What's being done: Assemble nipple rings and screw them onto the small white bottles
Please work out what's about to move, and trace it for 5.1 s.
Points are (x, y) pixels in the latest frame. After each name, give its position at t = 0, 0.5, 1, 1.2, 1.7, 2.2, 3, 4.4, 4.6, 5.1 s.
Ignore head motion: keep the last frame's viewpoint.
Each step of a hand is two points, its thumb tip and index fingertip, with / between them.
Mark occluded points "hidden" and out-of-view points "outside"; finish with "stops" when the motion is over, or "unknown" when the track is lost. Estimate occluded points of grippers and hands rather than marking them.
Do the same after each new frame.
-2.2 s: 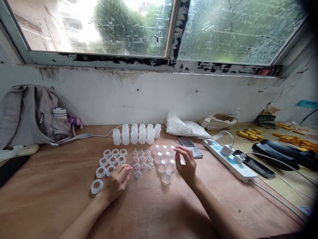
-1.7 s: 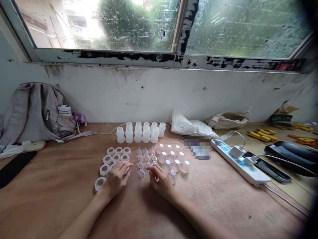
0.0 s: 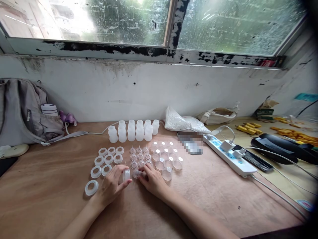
translucent white screw ring: (126, 175) (127, 175) (129, 176) (130, 179) (130, 180) (131, 181) (133, 181) (136, 180) (136, 178) (136, 178)
clear silicone nipple: (136, 174) (135, 172) (137, 174) (135, 177) (133, 180) (133, 181) (134, 180) (137, 179) stops
left hand: (129, 179)/(129, 169) (128, 179)/(132, 170) (131, 182)/(128, 177) (133, 185)/(129, 177) (133, 184)/(132, 177) (132, 185)/(133, 179) (135, 189)/(136, 179) (134, 180)/(135, 180) (134, 179)/(135, 174) (133, 181)/(135, 173)
right hand: (141, 176)/(140, 172) (142, 176)/(140, 171) (144, 176)/(139, 172) (140, 179)/(136, 176) (137, 183)/(135, 181) (138, 188)/(133, 183) (136, 178)/(133, 175) (140, 180)/(139, 181) (140, 180)/(138, 177) (141, 182)/(137, 176)

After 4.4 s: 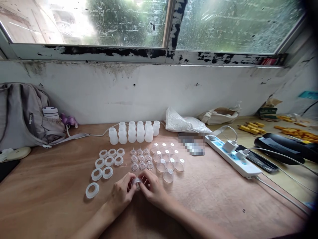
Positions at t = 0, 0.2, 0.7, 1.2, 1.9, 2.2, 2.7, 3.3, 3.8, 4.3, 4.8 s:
left hand: (134, 182)/(136, 182) (134, 181)/(136, 176) (134, 183)/(136, 175) (134, 184)/(135, 178) (134, 184)/(134, 180) (135, 185)/(135, 180) (135, 182)/(135, 178) (134, 184)/(134, 179) (135, 183)/(134, 180) stops

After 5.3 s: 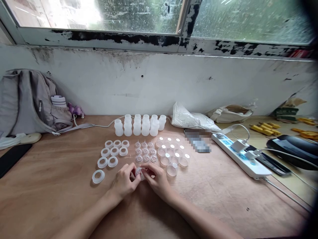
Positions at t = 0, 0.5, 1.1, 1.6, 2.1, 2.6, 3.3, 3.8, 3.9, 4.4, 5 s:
translucent white screw ring: (140, 173) (139, 170) (140, 172) (141, 175) (140, 174) (141, 173) (138, 171) (138, 170) (140, 169) (142, 167) (148, 165)
clear silicone nipple: (140, 172) (139, 169) (140, 170) (141, 173) (140, 172) (141, 171) (141, 167) (142, 169) (144, 169) (147, 167) (152, 165)
small white bottle: (119, 128) (119, 128) (119, 128) (119, 128) (119, 128) (119, 128) (119, 128) (119, 128) (119, 128) (119, 128) (123, 154)
left hand: (139, 173)/(136, 175) (138, 172)/(139, 167) (138, 171)/(140, 168) (138, 172)/(138, 173) (138, 172)/(138, 173) (140, 176)/(139, 172) (134, 170)/(138, 165) (133, 171)/(138, 162) (130, 160)/(132, 152) (122, 128)/(115, 121) (121, 145)/(124, 142)
right hand: (143, 170)/(140, 168) (142, 172)/(139, 170) (142, 171)/(139, 166) (143, 172)/(139, 171) (144, 173)/(141, 171) (145, 176)/(144, 175) (145, 167)/(144, 159) (146, 168)/(146, 168) (148, 166)/(148, 167) (150, 165)/(150, 165) (156, 161)/(156, 164)

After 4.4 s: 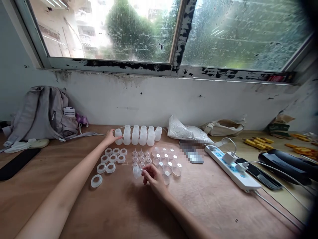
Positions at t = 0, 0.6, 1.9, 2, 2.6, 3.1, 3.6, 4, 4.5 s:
translucent white screw ring: (137, 172) (141, 170) (142, 175) (141, 174) (140, 175) (141, 175) (142, 173) (144, 177) (133, 172)
clear silicone nipple: (141, 173) (145, 170) (146, 173) (147, 172) (145, 174) (146, 171) (146, 169) (146, 173) (136, 166)
small white bottle: (119, 137) (121, 159) (131, 176) (131, 175) (130, 175) (130, 183) (134, 184) (135, 196) (126, 191)
left hand: (122, 137)/(116, 131) (120, 151)/(122, 149) (137, 182)/(137, 172) (136, 181)/(136, 171) (136, 181)/(136, 171) (138, 182)/(140, 178) (143, 187)/(143, 179) (143, 196)/(147, 194) (132, 191)/(138, 190)
right hand: (144, 170)/(144, 171) (149, 167)/(149, 170) (148, 166)/(154, 178) (149, 165)/(153, 177) (146, 170)/(151, 177) (145, 173)/(142, 166) (142, 175)/(140, 167) (138, 176)/(135, 175) (126, 169)/(125, 165)

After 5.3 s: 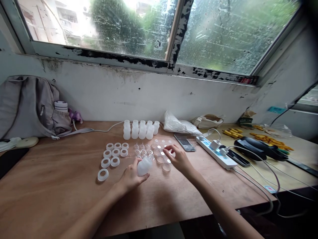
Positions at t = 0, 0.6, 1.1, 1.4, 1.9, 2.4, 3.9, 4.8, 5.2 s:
translucent white screw ring: (148, 162) (143, 157) (141, 155) (148, 159) (150, 168) (153, 173) (129, 149) (120, 126) (120, 125)
clear silicone nipple: (151, 157) (148, 153) (146, 153) (152, 157) (156, 167) (158, 172) (128, 147) (120, 123) (119, 122)
small white bottle: (143, 168) (137, 162) (135, 160) (138, 162) (141, 171) (143, 176) (133, 153) (121, 131) (121, 131)
clear dome cap: (166, 167) (157, 152) (152, 154) (153, 159) (157, 169) (158, 174) (126, 148) (120, 123) (119, 122)
left hand: (148, 175)/(143, 163) (142, 167)/(139, 155) (136, 162)/(138, 152) (138, 166)/(141, 155) (140, 176)/(147, 162) (141, 181)/(147, 170) (134, 157)/(128, 150) (122, 135)/(116, 127) (111, 166)/(108, 157)
right hand: (163, 152)/(163, 152) (161, 152)/(163, 152) (156, 153)/(157, 153) (152, 159)/(152, 157) (156, 152)/(148, 163) (153, 157)/(150, 168) (151, 156)/(149, 166) (146, 162)/(147, 169) (150, 159)/(148, 157)

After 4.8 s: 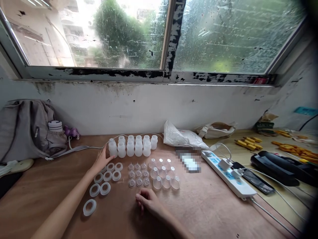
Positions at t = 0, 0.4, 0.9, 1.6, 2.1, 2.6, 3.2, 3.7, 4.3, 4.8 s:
translucent white screw ring: (89, 208) (89, 203) (106, 206) (133, 192) (134, 195) (136, 195) (135, 196) (136, 200) (137, 194) (136, 194)
clear silicone nipple: (139, 183) (139, 183) (138, 184) (139, 192) (138, 196) (138, 193) (136, 194) (137, 198) (137, 192) (136, 192)
left hand: (114, 155)/(109, 145) (97, 199)/(94, 187) (109, 212)/(111, 199) (133, 199)/(133, 187) (134, 202)/(135, 191) (135, 203)/(136, 196) (134, 196)/(136, 191) (134, 199)/(133, 199) (134, 198)/(136, 192) (134, 199)/(135, 193)
right hand: (136, 194)/(138, 201) (142, 188)/(140, 185) (141, 191)/(138, 186) (138, 197)/(138, 193) (139, 199)/(137, 191) (141, 192)/(142, 189) (136, 197)/(135, 192) (137, 197)/(138, 201) (137, 198)/(135, 193) (137, 199)/(135, 193)

